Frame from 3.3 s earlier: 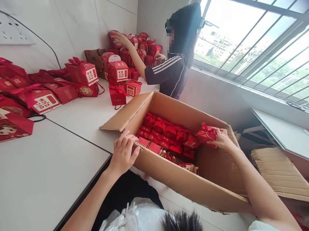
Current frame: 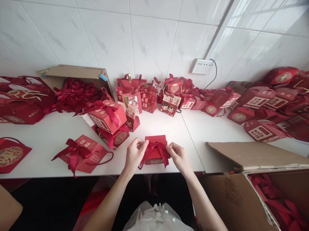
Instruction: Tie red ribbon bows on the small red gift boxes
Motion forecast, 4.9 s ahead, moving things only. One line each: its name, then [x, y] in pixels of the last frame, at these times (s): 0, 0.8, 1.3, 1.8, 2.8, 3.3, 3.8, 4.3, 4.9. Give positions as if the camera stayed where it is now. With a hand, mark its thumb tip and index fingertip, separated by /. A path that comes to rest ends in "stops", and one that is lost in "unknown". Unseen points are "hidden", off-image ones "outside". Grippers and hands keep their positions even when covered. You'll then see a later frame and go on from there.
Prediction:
red gift box with round gold emblem: [155, 150] [157, 149] [163, 144] [200, 148] [280, 209] [279, 196] outside outside [263, 210]
left hand: [148, 140]/[143, 148] [147, 141]/[144, 150] [170, 162]/[169, 164] [167, 130]/[163, 134] outside [287, 203]/[298, 171] [260, 203]/[290, 208] [257, 201]/[268, 201] [255, 204]/[264, 201]
right hand: [166, 145]/[171, 154] [173, 146]/[171, 146] [165, 154]/[174, 137] [217, 153]/[208, 142] outside/[300, 212] outside/[281, 191] outside outside [252, 212]/[268, 212]

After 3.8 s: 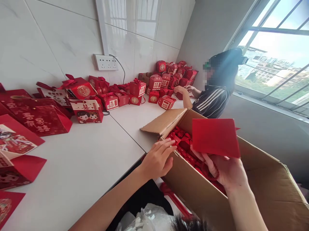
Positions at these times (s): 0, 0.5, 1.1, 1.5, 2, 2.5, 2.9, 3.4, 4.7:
red gift box with round gold emblem: [215, 137] [205, 150] [184, 148] [187, 153] [183, 144] hidden hidden hidden hidden
red gift box with square label: [138, 89] [138, 89] [138, 89] [138, 89] [138, 89] [138, 89] [138, 89] [133, 89] [64, 197]
left hand: [169, 156]/[177, 147] [172, 152]/[176, 148] [173, 155]/[175, 149] [173, 155]/[175, 149] [173, 155]/[176, 149] [146, 150]/[151, 140] [115, 154]/[119, 149] [114, 156]/[119, 152] [51, 203]/[57, 196]
right hand: [223, 140]/[206, 135] [209, 154]/[211, 143] [181, 155]/[185, 148] [184, 160]/[189, 152] [181, 153]/[185, 146] [179, 112]/[179, 113] [133, 99]/[135, 92] [126, 90]/[133, 79] [60, 187]/[79, 179]

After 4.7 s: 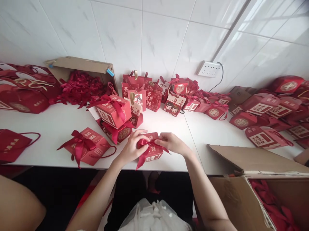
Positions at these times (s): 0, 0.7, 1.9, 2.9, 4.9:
left hand: [146, 145]/[148, 143] [150, 142]/[151, 144] [140, 138]/[136, 147] [145, 136]/[143, 134] [146, 137]/[149, 137]
right hand: [154, 140]/[160, 144] [161, 148]/[168, 157] [160, 140]/[165, 148] [165, 141]/[169, 139] [140, 175]/[136, 176]

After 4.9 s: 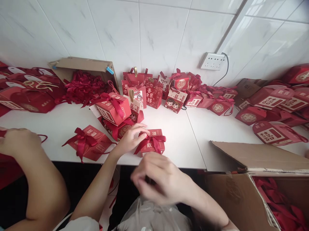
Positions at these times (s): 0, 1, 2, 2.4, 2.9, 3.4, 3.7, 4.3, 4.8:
red gift box with square label: [152, 142] [154, 142] [153, 143] [152, 144] [154, 143] [179, 136] [201, 145] outside outside
left hand: [145, 134]/[148, 134] [152, 139]/[152, 140] [145, 135]/[138, 143] [143, 136]/[137, 145] [144, 136]/[142, 139] [179, 156]/[185, 157] [180, 119]/[177, 120] [256, 189]/[270, 183] [259, 207]/[274, 206]
right hand: [136, 170]/[133, 171] [143, 157]/[140, 157] [160, 129]/[168, 139] [163, 136]/[167, 144] [160, 154]/[163, 131] [174, 149]/[206, 131] [216, 158]/[219, 137] outside unknown

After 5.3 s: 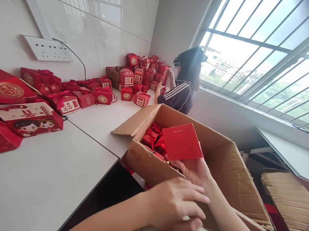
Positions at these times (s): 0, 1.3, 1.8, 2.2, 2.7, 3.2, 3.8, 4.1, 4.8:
red gift box with square label: [182, 142] [173, 154] hidden hidden hidden hidden hidden hidden hidden
red gift box with square label: [67, 104] [67, 104] [67, 104] [69, 103] [82, 145] [72, 156] [53, 197] [58, 198] [58, 195]
left hand: [198, 206]/[201, 208] [162, 169]/[161, 159] [93, 165]/[96, 152] [73, 169]/[79, 162] [46, 163]/[43, 157] outside [1, 226]/[8, 213] [16, 216]/[13, 225] [10, 211]/[6, 230]
right hand: [194, 140]/[176, 141] [174, 160]/[174, 150] [114, 118]/[113, 113] [47, 108]/[54, 104] [70, 156]/[90, 132] [75, 149]/[45, 173] [54, 217]/[77, 168] [63, 171]/[85, 173] [70, 175]/[84, 177]

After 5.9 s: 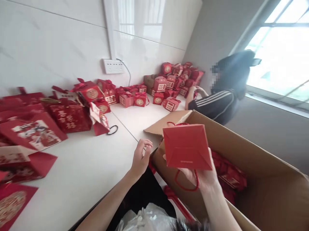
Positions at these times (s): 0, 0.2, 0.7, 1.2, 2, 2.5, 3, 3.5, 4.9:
red gift box with square label: [187, 147] [223, 156] [221, 182] [217, 177] hidden hidden hidden hidden hidden
red gift box with square label: [127, 99] [127, 99] [127, 99] [127, 99] [124, 101] [118, 125] [95, 175] [100, 174] [100, 175]
left hand: [149, 145]/[152, 147] [174, 155]/[179, 148] [174, 156]/[178, 150] [172, 161]/[178, 149] [125, 146]/[119, 135] [117, 140]/[114, 139] [61, 200]/[58, 189] [77, 176]/[84, 167] [100, 168]/[107, 165]
right hand: [198, 142]/[179, 142] [240, 160]/[232, 149] [223, 182]/[225, 171] [211, 163]/[213, 163] [120, 101]/[127, 94] [113, 125]/[113, 107] [97, 162]/[103, 147] [89, 161]/[95, 156] [117, 182]/[132, 181]

